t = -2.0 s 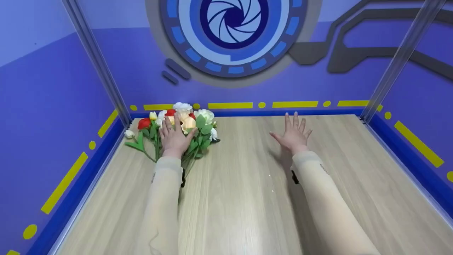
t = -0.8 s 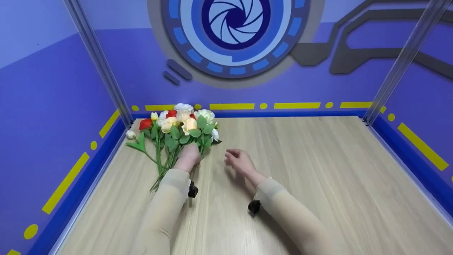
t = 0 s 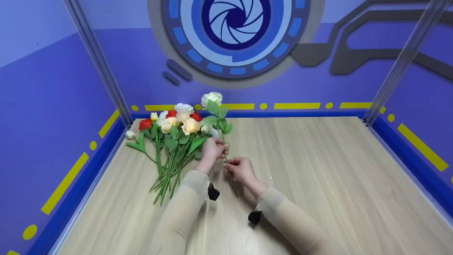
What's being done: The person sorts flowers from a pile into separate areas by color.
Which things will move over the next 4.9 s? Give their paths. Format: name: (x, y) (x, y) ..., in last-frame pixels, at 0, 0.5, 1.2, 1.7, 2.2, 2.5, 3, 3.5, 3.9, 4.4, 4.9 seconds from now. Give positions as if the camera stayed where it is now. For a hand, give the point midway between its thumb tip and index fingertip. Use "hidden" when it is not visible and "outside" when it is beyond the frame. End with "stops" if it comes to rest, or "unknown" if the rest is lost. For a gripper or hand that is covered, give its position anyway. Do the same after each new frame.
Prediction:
pale green-white rose: (220, 122) (235, 120) (312, 117) (344, 128) (348, 131) (351, 133) stops
peach rose: (187, 137) (187, 137) (187, 137) (187, 137) (187, 137) (187, 138) (185, 134) (192, 128) (204, 126) (222, 130) (226, 133)
left hand: (230, 148) (229, 153) (175, 160) (171, 166) (174, 164) (182, 163) (185, 158) (196, 150) (211, 149) (231, 154) (235, 156)
right hand: (227, 166) (247, 161) (316, 154) (346, 160) unknown

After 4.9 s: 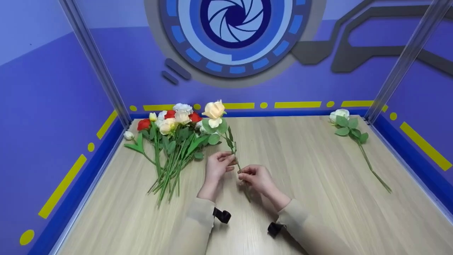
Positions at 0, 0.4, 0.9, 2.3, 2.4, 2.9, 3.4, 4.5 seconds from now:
peach rose: (226, 134) (248, 126) (289, 122) (321, 137) stops
white ranunculus sprig: (183, 108) (183, 108) (183, 108) (185, 115) (186, 115) (188, 118) (190, 112) (271, 118)
left hand: (235, 157) (210, 154) (181, 160) (188, 163) (188, 161) (190, 155) (192, 148) (252, 166)
right hand: (242, 176) (260, 164) (296, 155) (330, 164) (331, 164) (333, 159) (316, 150) (260, 154)

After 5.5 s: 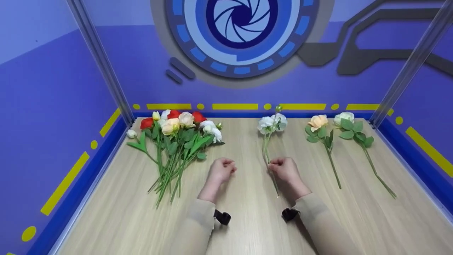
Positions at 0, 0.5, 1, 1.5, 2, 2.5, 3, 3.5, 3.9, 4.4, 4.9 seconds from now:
peach-yellow rose: (172, 138) (172, 138) (172, 138) (171, 139) (173, 134) (181, 128) (197, 124) (229, 132) (235, 132) (266, 121) (295, 125)
left hand: (236, 166) (194, 157) (174, 165) (177, 169) (178, 160) (190, 152) (210, 151) (239, 159) (243, 159) (200, 151) (182, 160)
right hand: (272, 167) (273, 167) (273, 167) (273, 167) (272, 167) (272, 166) (265, 162) (244, 173) (245, 174) (272, 158) (303, 157)

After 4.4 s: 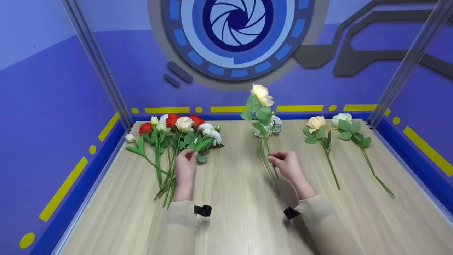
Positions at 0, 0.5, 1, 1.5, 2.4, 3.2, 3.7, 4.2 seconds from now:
peach-yellow rose: (263, 123) (293, 127) (309, 141) stops
cream rose: (184, 125) (184, 125) (184, 125) (183, 128) (186, 124) (230, 131) (238, 131) (275, 117)
left hand: (199, 154) (181, 163) (179, 171) (180, 168) (194, 157) (240, 162) (241, 162) (198, 157)
right hand: (270, 160) (302, 158) (317, 168) (318, 172) (307, 159) (246, 177) (250, 178) (286, 160)

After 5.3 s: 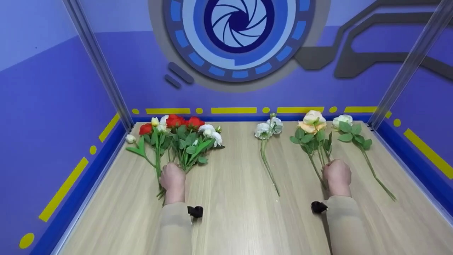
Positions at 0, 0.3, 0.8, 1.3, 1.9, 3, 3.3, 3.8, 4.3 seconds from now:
red rose: (194, 125) (191, 133) (189, 132) (188, 124) (216, 127) (235, 144) stops
white tulip: (198, 148) (198, 148) (198, 148) (198, 148) (198, 148) (198, 148) (198, 148) (190, 153) (185, 154)
left hand: (182, 170) (183, 169) (184, 165) (195, 157) (226, 160) (187, 171) (184, 174) (184, 176) (177, 177)
right hand: (327, 170) (326, 172) (326, 171) (305, 155) (247, 179) (243, 188) (243, 189) stops

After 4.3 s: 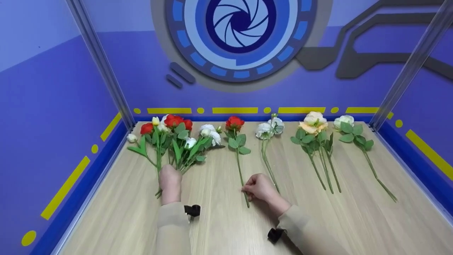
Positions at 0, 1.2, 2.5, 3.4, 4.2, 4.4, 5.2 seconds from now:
white tulip: (186, 154) (198, 141) (226, 152) (210, 158) stops
leafy white ranunculus sprig: (207, 138) (207, 138) (199, 138) (181, 136) (183, 137) (184, 138) (176, 122)
pile of red roses and tulips: (160, 143) (160, 143) (160, 144) (150, 141) stops
left hand: (178, 176) (202, 158) (203, 156) (183, 153) (165, 158) (165, 162) (163, 150)
right hand: (246, 192) (242, 186) (230, 180) (214, 183) (214, 187) (215, 186) (217, 181)

